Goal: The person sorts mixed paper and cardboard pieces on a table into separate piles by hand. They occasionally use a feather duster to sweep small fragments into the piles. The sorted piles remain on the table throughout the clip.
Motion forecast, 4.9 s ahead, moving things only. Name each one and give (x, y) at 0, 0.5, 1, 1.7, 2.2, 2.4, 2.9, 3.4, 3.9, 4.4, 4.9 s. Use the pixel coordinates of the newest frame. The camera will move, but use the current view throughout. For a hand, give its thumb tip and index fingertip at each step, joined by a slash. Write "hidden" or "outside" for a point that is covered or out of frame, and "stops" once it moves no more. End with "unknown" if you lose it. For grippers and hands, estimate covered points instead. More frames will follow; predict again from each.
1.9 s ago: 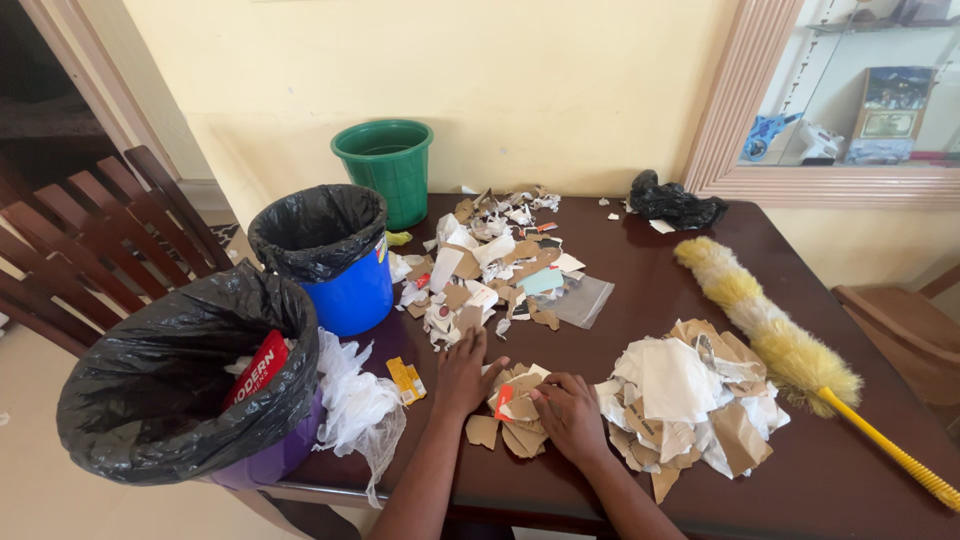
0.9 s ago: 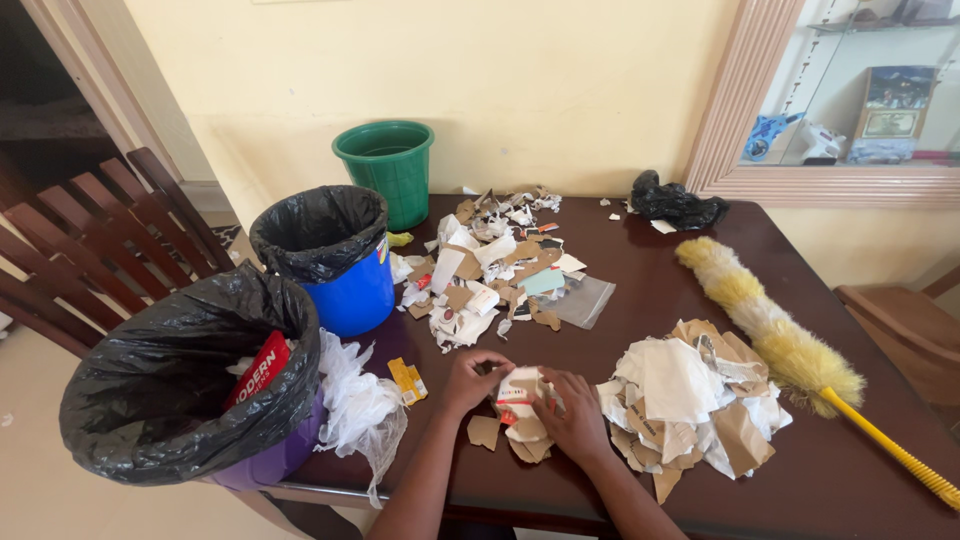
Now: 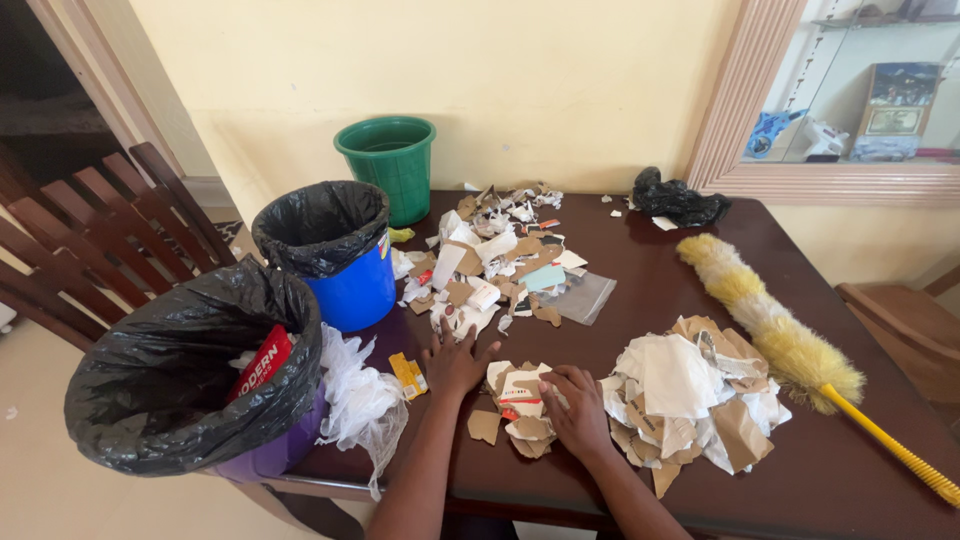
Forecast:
brown cardboard scrap: hidden hidden hidden (486, 330) (520, 379) (522, 382) (515, 389) stops
small white paper scrap: hidden hidden (417, 323) (417, 323) (417, 323) (417, 323) (417, 323) (436, 330) (456, 338) (477, 345) (518, 355)
left hand: (499, 346)/(473, 326) (486, 340)/(459, 326) (489, 340)/(453, 320) (477, 334)/(472, 324) (520, 366)/(520, 358) (522, 366)/(522, 357) (511, 346)/(510, 337) (442, 337)/(427, 321) (443, 331)/(434, 323) (490, 343)/(495, 339) (502, 360)/(508, 356)
right hand: (542, 384)/(545, 376) (544, 385)/(546, 378) (544, 386)/(546, 378) (542, 385)/(546, 377) (544, 384)/(549, 362) (537, 389)/(546, 366) (536, 388)/(544, 366) (544, 389)/(545, 368) (543, 390)/(544, 371) (537, 383)/(537, 362) (530, 380)/(523, 361)

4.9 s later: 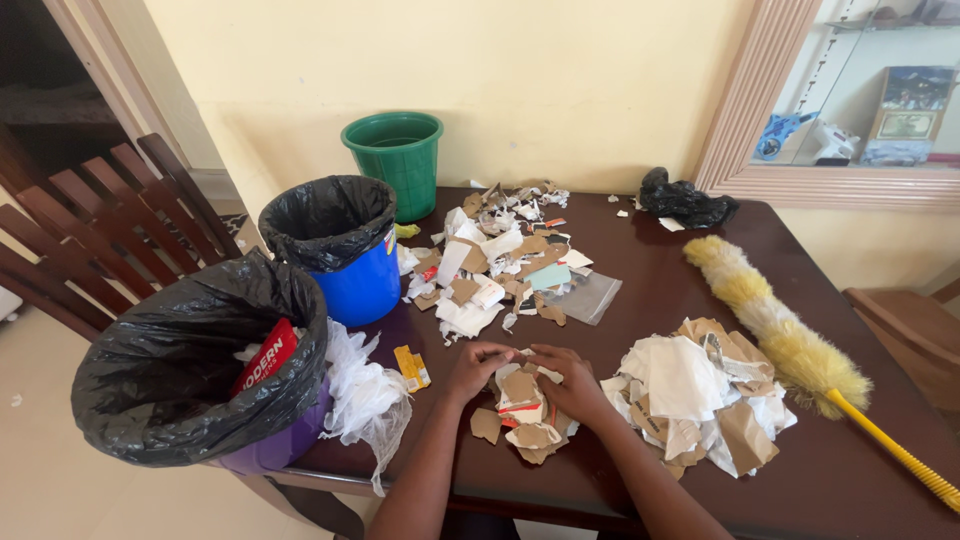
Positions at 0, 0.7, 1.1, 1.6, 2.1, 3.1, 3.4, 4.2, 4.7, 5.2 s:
small white paper scrap: (525, 353) (677, 394) (709, 428) hidden hidden hidden hidden hidden hidden hidden
white tissue sheet: hidden hidden hidden hidden hidden (488, 298) (487, 292) (470, 286) (485, 302) (494, 312)
left hand: (509, 357)/(515, 353) (492, 335)/(493, 332) (501, 340)/(500, 335) (498, 339)/(496, 333) (493, 343)/(489, 338) (465, 320)/(466, 317) (466, 303)/(462, 301) (446, 286)/(442, 283) (456, 303)/(455, 304) (480, 319)/(471, 307)
right hand: (536, 378)/(529, 359) (653, 381)/(653, 369) (692, 417)/(693, 410) (674, 433)/(675, 422) (642, 425)/(649, 411) (576, 411)/(580, 406) stops

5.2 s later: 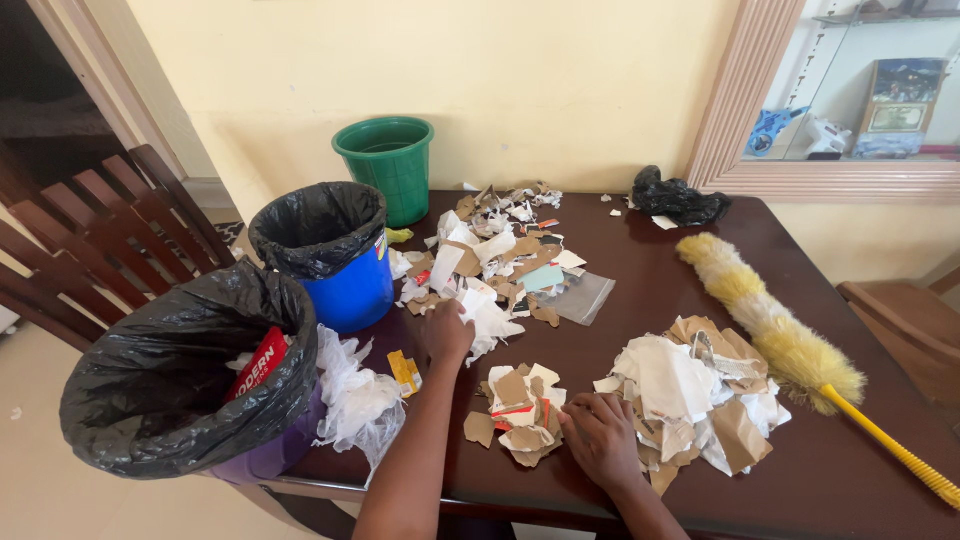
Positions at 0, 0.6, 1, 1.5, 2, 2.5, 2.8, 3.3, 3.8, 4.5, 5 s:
yellow feather duster: (790, 345) (790, 345) (790, 345) (790, 345) (790, 345) (790, 345) (790, 345) (790, 345) (789, 343) (719, 209) (549, 142)
white tissue sheet: (483, 315) (484, 294) (556, 337) (630, 348) (658, 369) (653, 373) (662, 375) stops
left hand: (469, 322)/(460, 310) (463, 292)/(461, 287) (535, 332)/(535, 325) (502, 321)/(501, 321) (474, 335)/(470, 329) (473, 340)/(469, 332) stops
right hand: (562, 415)/(565, 411) (571, 403)/(574, 393) (561, 366)/(589, 329) (635, 362)/(652, 343) (671, 401)/(693, 361) (649, 406)/(664, 371) (667, 401)/(696, 362) (755, 398)/(786, 376) (855, 428)/(893, 408) (801, 298)/(806, 296) (595, 214)/(591, 205)

